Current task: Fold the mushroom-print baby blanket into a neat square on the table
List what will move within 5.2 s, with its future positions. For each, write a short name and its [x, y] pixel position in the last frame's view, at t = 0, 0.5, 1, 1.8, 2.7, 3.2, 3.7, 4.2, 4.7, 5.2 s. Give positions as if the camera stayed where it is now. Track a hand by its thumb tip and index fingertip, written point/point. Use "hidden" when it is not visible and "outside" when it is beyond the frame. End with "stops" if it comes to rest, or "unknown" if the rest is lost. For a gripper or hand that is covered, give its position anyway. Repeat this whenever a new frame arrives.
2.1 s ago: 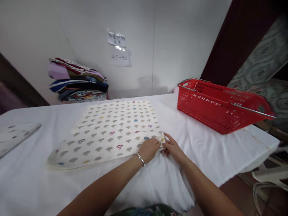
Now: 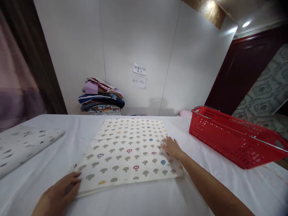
cream mushroom-print baby blanket: [130, 144] [130, 144] [130, 144] [130, 144] [135, 150] stops
right hand: [162, 145]/[163, 140] [159, 137]/[162, 132] [158, 130]/[161, 127] [145, 162]/[144, 155] [126, 181]/[122, 184] [126, 180]/[122, 183] [125, 181]/[121, 183] [125, 181]/[120, 182] [125, 183]/[120, 183] [127, 180]/[121, 180]

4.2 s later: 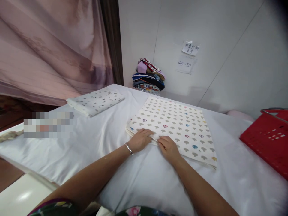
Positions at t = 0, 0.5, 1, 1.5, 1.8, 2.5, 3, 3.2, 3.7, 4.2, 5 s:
cream mushroom-print baby blanket: [171, 122] [171, 123] [171, 123] [171, 123] [170, 122] [171, 123] [171, 123] [171, 123] [170, 122] [170, 117] [174, 114]
left hand: [151, 140]/[151, 142] [149, 140]/[152, 142] [151, 141]/[153, 141] [148, 139]/[148, 142] [149, 141]/[148, 143] [149, 140]/[151, 139] [148, 138]/[151, 139] [149, 140]/[151, 140] [147, 136]/[150, 137] [142, 136]/[147, 133] [139, 124]/[145, 122]
right hand: [160, 142]/[156, 141] [160, 143]/[156, 142] [161, 142]/[157, 140] [161, 144]/[158, 144] [161, 145]/[157, 145] [162, 144]/[157, 141] [162, 142]/[157, 141] [161, 143]/[157, 143] [165, 142]/[159, 139] [207, 157]/[199, 147] [219, 152]/[212, 146]

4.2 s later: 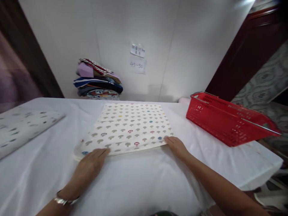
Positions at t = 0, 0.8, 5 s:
left hand: [102, 157]/[109, 150] [94, 145]/[103, 138] [89, 128]/[86, 126]
right hand: [170, 144]/[163, 139] [176, 136]/[171, 134] [171, 126]/[171, 124]

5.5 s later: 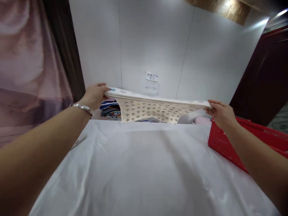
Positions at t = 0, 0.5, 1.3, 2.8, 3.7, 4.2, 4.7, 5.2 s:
cream mushroom-print baby blanket: [151, 109] [149, 153] [151, 160] stops
right hand: [210, 104]/[210, 101] [212, 192]/[207, 189] [199, 208]/[193, 201] [168, 195]/[161, 195] [167, 202]/[161, 202] stops

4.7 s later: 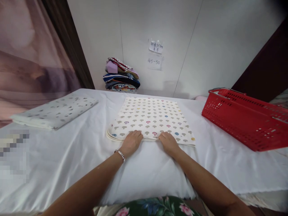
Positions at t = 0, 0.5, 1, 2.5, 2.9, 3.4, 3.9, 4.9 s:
left hand: [140, 138]/[141, 139] [140, 138]/[142, 140] [143, 140]/[144, 141] [145, 138]/[146, 140] [145, 138]/[148, 139] [144, 136]/[147, 138] [147, 140]/[149, 141] [157, 138]/[159, 139]

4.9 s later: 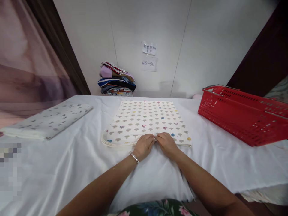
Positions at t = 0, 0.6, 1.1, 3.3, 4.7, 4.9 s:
left hand: [153, 141]/[156, 142] [138, 144]/[144, 139] [137, 143]/[141, 141] unknown
right hand: [158, 141]/[155, 139] [161, 139]/[156, 139] [162, 142]/[156, 142] [157, 147]/[155, 145] [190, 139]/[194, 144] [189, 138]/[193, 143]

